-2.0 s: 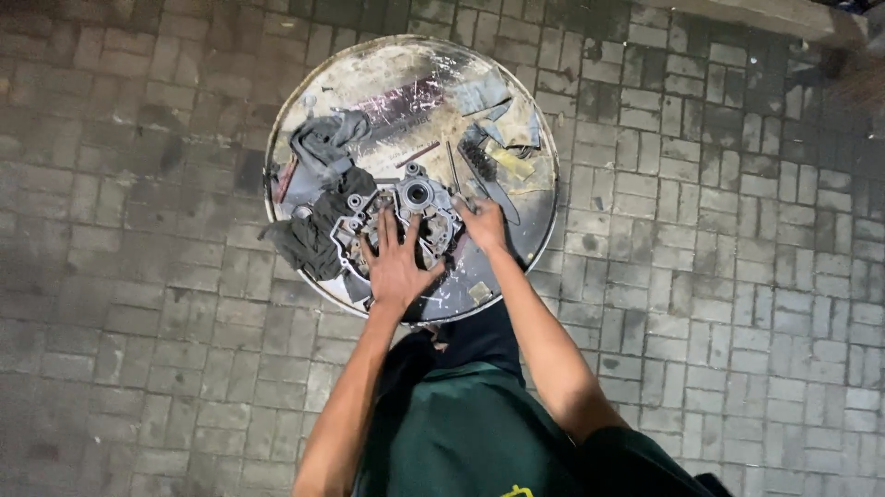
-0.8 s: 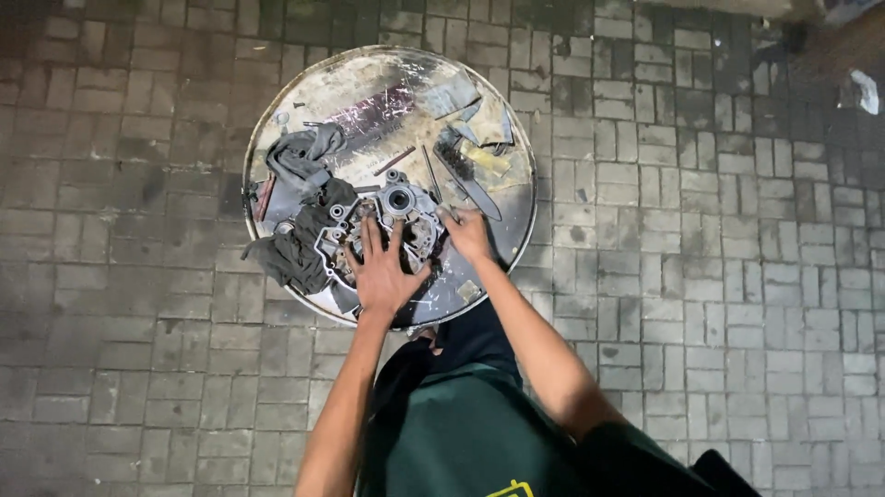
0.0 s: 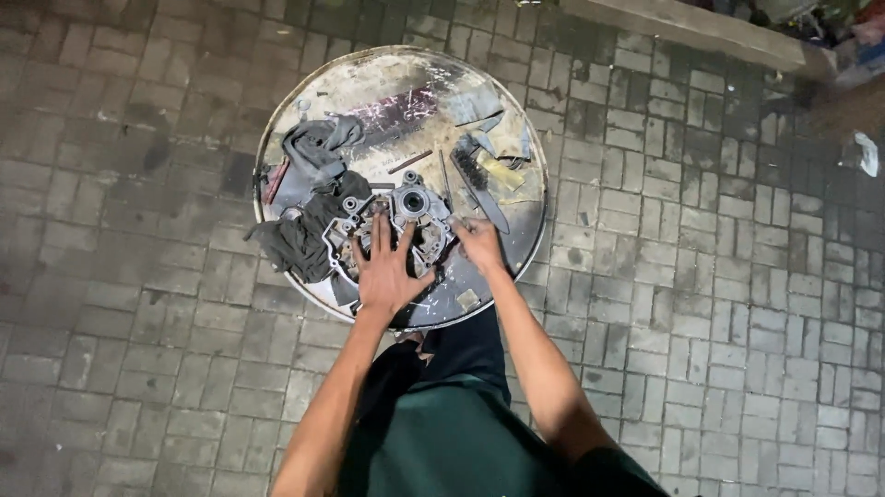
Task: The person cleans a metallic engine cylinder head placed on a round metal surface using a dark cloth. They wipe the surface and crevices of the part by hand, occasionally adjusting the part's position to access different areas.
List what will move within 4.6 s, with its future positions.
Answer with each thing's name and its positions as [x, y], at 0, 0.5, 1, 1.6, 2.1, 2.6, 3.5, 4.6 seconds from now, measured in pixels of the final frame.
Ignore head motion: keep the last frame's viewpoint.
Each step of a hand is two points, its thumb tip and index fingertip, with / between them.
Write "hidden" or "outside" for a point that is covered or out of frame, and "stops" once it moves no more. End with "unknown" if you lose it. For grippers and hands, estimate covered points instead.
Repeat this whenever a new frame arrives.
small gray piece of sandpaper: [465, 225] [483, 208] [481, 226] [467, 222] [468, 228] [468, 223] [470, 227] [482, 205]
right hand: [450, 219]/[457, 239] [478, 212]/[471, 229] [479, 221]/[473, 221] [456, 220]/[462, 216] [458, 225]/[463, 220] [454, 218]/[462, 214] [460, 229]/[463, 219] [472, 206]/[473, 200]

